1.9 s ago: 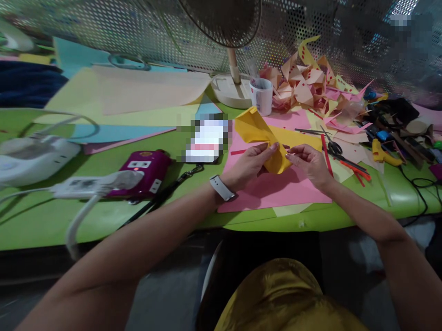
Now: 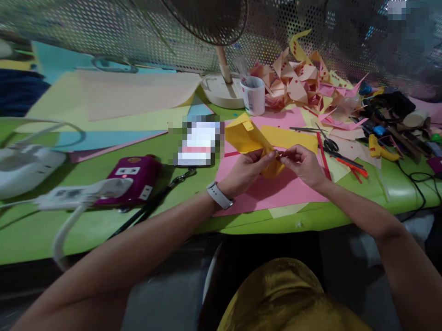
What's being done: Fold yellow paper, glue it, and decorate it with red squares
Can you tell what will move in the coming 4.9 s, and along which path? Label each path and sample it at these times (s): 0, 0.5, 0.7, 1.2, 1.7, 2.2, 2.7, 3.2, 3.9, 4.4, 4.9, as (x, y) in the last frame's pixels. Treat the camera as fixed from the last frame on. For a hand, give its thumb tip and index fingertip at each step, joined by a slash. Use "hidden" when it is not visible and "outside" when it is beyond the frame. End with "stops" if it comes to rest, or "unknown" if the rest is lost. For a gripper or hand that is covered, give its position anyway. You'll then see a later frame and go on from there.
notched folded yellow paper: (257, 142) (256, 142) (256, 142) (254, 142) (252, 142) (249, 141) (248, 140) (257, 140) (265, 136) (278, 135) (275, 139)
left hand: (279, 153)/(280, 158) (280, 156)/(278, 161) (280, 155)/(276, 161) (278, 152)/(277, 155) (277, 150)/(275, 152) (273, 145)/(273, 148) (272, 146)/(271, 148) (281, 156)/(278, 151) (285, 164)/(278, 149) (260, 138)/(260, 132) (254, 134)/(247, 130)
right hand: (276, 160)/(282, 157) (276, 160)/(281, 157) (276, 160)/(281, 158) (277, 155)/(280, 159) (272, 163)/(278, 167) (271, 167)/(270, 168) (275, 160)/(276, 164) (278, 154)/(281, 160) (279, 149)/(285, 160) (294, 139)/(302, 148) (298, 137)/(301, 143)

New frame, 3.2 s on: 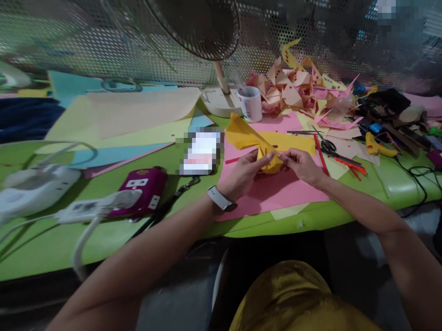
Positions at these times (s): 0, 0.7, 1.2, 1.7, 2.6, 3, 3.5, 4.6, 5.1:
notched folded yellow paper: (256, 145) (263, 141) (275, 139) (273, 143) (283, 148) (284, 154) hidden (269, 157) (280, 139)
metal tweezers: (301, 132) (301, 132) (301, 132) (301, 132) (301, 132) (301, 132) (297, 133) (316, 176) (316, 176)
left hand: (279, 159)/(276, 155) (283, 166)/(277, 152) (258, 143)/(258, 138) (253, 140)/(245, 137) (265, 152)/(268, 146) (265, 159)/(266, 153) unknown
right hand: (276, 157)/(280, 163) (277, 152)/(284, 162) (291, 142)/(299, 150) (295, 139)/(299, 145) (307, 139)/(302, 135) (324, 136)/(323, 138) (306, 135)/(300, 135) (305, 156)/(297, 154) (286, 150)/(285, 146)

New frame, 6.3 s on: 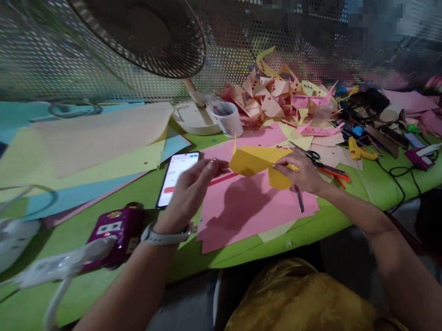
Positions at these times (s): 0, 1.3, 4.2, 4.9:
notched folded yellow paper: (260, 163) (215, 142) (243, 170) (247, 176)
flat yellow paper rectangle: (271, 151) (257, 182) (248, 190) (248, 190)
yellow hot glue gun: (359, 151) (359, 151) (275, 169) (277, 170)
left hand: (222, 162)/(226, 163) (200, 153)/(198, 155) (247, 177)/(252, 175) (239, 173)/(244, 180)
right hand: (272, 166)/(274, 171) (261, 201)/(260, 175) (266, 179)/(270, 176) unknown

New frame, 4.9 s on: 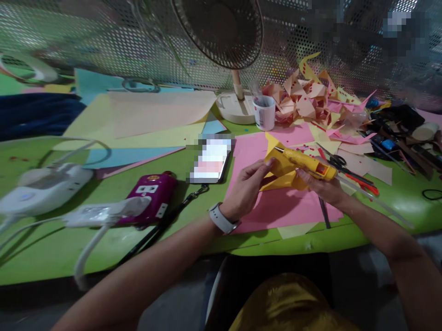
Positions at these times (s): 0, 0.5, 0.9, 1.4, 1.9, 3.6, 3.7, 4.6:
notched folded yellow paper: (280, 165) (282, 177) (280, 183) (281, 183) (280, 181) (282, 152) (281, 151) (264, 132)
yellow hot glue gun: (308, 165) (309, 166) (301, 174) (299, 175) (299, 175) (385, 162) (382, 163) (383, 165)
left hand: (276, 160)/(276, 169) (276, 161)/(275, 163) (273, 161)/(272, 165) (273, 163)/(272, 166) (273, 165)/(271, 167) (261, 147)/(254, 148) (261, 147)/(254, 149) (251, 144)/(245, 145)

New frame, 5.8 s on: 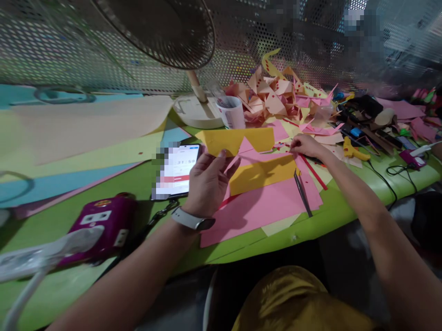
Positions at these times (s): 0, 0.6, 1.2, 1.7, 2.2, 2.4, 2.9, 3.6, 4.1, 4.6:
notched folded yellow paper: (238, 140) (241, 143) (243, 144) (243, 144) (244, 145) (244, 145) (241, 143) (237, 142) (241, 145) (244, 148)
metal tweezers: (303, 193) (303, 193) (303, 193) (303, 193) (303, 193) (303, 193) (303, 193) (307, 166) (313, 155) (311, 141)
right hand: (292, 151)/(291, 150) (291, 154)/(290, 153) (289, 153)/(290, 152) (290, 153)/(290, 151) (290, 153)/(289, 152) (292, 148)/(291, 148) (308, 199)/(301, 204) (305, 169)/(303, 163) (301, 155)/(303, 160) (305, 139)/(305, 143)

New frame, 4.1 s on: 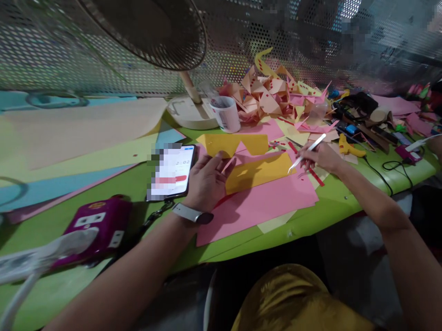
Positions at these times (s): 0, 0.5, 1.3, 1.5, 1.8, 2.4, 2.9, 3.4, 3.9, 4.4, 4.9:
notched folded yellow paper: (235, 143) (238, 147) (240, 147) (240, 147) (240, 148) (237, 155) stops
metal tweezers: (307, 152) (306, 139) (304, 140) (303, 140) (305, 134) (268, 137) (267, 139) (268, 140) (268, 142) (266, 149) (264, 152)
small red paper square: hidden hidden hidden hidden (285, 139) (228, 145) (231, 148) stops
left hand: (224, 153)/(214, 158) (225, 157)/(219, 158) (227, 158)/(220, 158) (227, 158)/(221, 157) (230, 157)/(222, 159) (233, 155)/(231, 161) (236, 156)/(234, 160) (238, 157)/(235, 163) (238, 158)/(236, 162) (239, 159)/(235, 159) (238, 159)/(236, 158)
right hand: (296, 152)/(298, 157) (301, 136)/(300, 140) (297, 138)/(297, 142) (298, 137)/(298, 140) (307, 130)/(306, 130) (256, 125)/(256, 127) (257, 128)/(258, 130) (254, 129)/(257, 133) (250, 135)/(252, 133) (248, 147)/(246, 140) (251, 150)/(240, 143)

